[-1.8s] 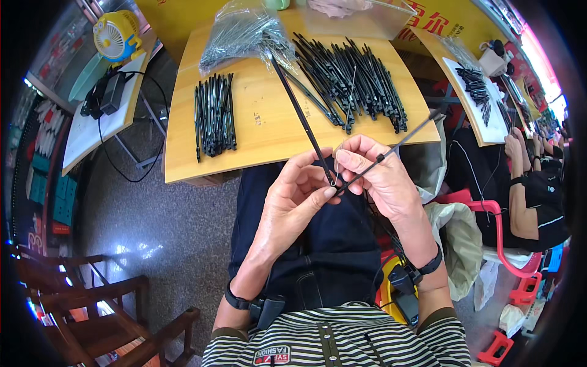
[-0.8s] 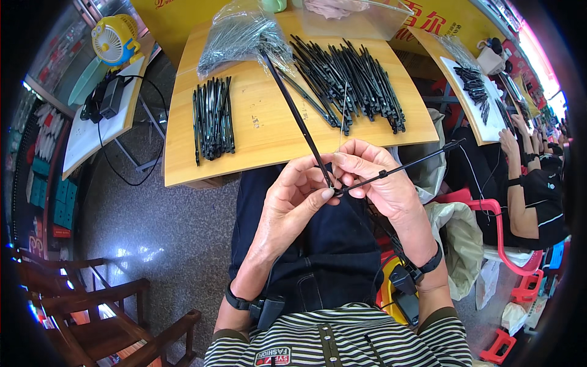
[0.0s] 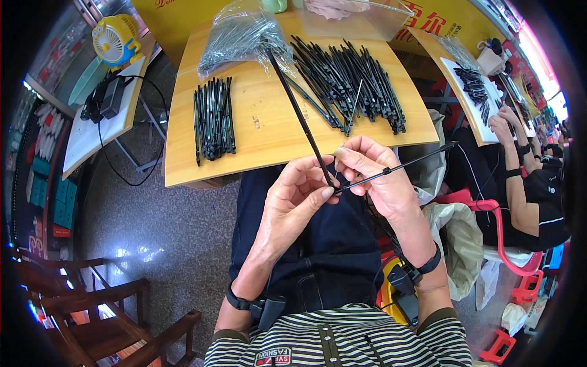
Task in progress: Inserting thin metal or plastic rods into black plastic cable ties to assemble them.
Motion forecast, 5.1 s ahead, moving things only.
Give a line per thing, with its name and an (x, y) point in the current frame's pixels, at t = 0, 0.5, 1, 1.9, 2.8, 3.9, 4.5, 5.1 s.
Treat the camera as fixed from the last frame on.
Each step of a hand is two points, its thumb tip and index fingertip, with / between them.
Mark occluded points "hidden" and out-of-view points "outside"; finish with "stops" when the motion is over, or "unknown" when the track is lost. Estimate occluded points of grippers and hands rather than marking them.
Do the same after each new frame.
black hinged plastic rib: (316, 151) (309, 155) (300, 158) (336, 152) (333, 154) (341, 146) (349, 141) (324, 105)
thin metal rod: (350, 119) (360, 123) (359, 153) (366, 117) (370, 129) (371, 127) (380, 130) (330, 98)
left hand: (332, 191)/(328, 162) (319, 173)/(322, 171) (308, 167)/(311, 167) (335, 183)/(336, 179) (330, 175)/(332, 172) (336, 168)/(337, 163) (342, 170)/(342, 166) (313, 147)/(310, 142)
right hand: (345, 151)/(342, 154) (345, 151)/(343, 153) (355, 170)/(336, 157) (360, 149)/(347, 147) (357, 153)/(349, 151) (353, 155)/(351, 151) (354, 159)/(356, 153) (326, 128)/(327, 122)

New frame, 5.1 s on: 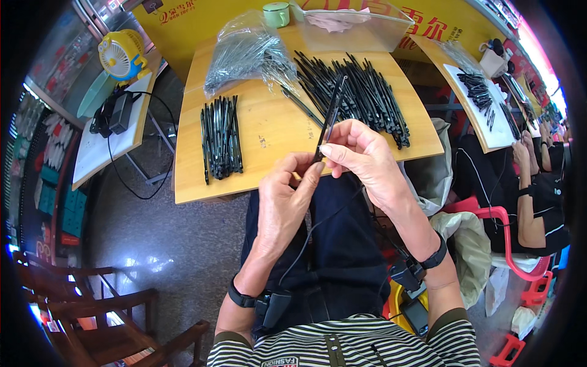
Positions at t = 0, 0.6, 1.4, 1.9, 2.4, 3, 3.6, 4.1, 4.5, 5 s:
black hinged plastic rib: (328, 124) (233, 125) (243, 119) stops
black hinged plastic rib: (305, 110) (307, 113) (313, 125) (326, 136) (303, 127) (274, 124) (274, 123) (276, 119) (279, 114) (296, 124)
thin metal rod: hidden hidden hidden hidden hidden hidden (288, 85) (295, 91) (315, 112) (345, 111)
left hand: (318, 166)/(315, 161) (231, 134)/(225, 140) (329, 165)/(337, 160) (352, 173)/(349, 154) (327, 153)/(328, 139) (301, 143)/(303, 128) (304, 146)/(307, 130) (304, 141)/(308, 127) (305, 141)/(309, 125) (321, 153)/(319, 128)
right hand: (330, 148)/(331, 141) (328, 137)/(332, 130) (340, 150)/(347, 149) (351, 166)/(354, 164) (340, 155)/(341, 150) (311, 102)/(314, 94) (313, 100)/(315, 93) (313, 111)/(318, 105) (346, 136)/(350, 138) (372, 150)/(372, 151)

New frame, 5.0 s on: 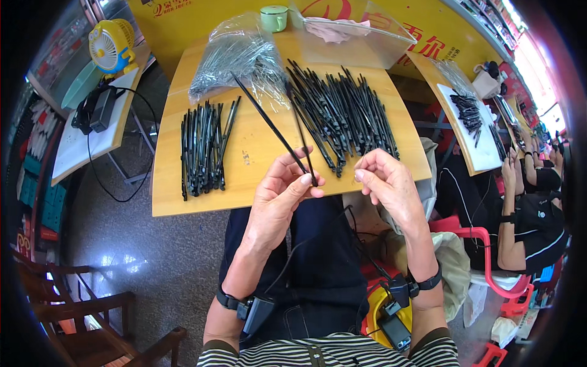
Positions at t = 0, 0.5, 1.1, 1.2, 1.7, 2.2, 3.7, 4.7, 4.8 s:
black hinged plastic rib: (284, 143) (321, 169) (317, 175) (318, 176) (316, 177) (324, 180) (325, 180) (344, 183) (344, 183)
thin metal rod: (336, 132) (380, 139) (370, 135) (369, 135) (381, 148) (368, 165) (385, 149) (381, 162) (382, 162)
left hand: (308, 176)/(308, 148) (336, 204)/(339, 191) (334, 202)/(335, 196) (334, 202)/(335, 198) (331, 203)/(335, 197) (332, 206)/(337, 186) (330, 206)/(335, 185) (341, 217)/(342, 212) (342, 217)/(342, 212)
right hand: (360, 174)/(360, 174) (359, 177)/(355, 176) (352, 180)/(345, 179) (351, 180)/(345, 179) (360, 177)/(358, 176) (360, 181)/(356, 181) (365, 176)/(363, 178) (376, 177)/(364, 178) (376, 177)/(365, 178)

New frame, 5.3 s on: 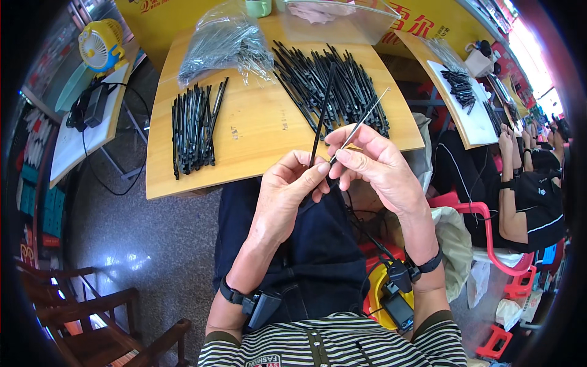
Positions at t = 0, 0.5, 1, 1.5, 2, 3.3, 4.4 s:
black hinged plastic rib: (316, 144) (313, 142) (297, 130) (174, 111) hidden hidden hidden
thin metal rod: (361, 122) (350, 120) (329, 113) hidden hidden hidden hidden
bundle of black plastic ribs: (194, 129) (194, 129) (194, 129) (194, 129) (194, 125) (280, 150) (467, 91)
left hand: (323, 166)/(323, 166) (317, 164)/(319, 160) (300, 158)/(302, 156) (177, 130)/(173, 133) (199, 119)/(171, 124) (271, 202)/(252, 154) (329, 168)/(335, 153)
right hand: (344, 150)/(333, 146) (329, 152)/(331, 149) (307, 144)/(312, 141) (238, 132)/(236, 121) (213, 155)/(211, 134) (260, 163)/(249, 165) (403, 71)/(396, 68)

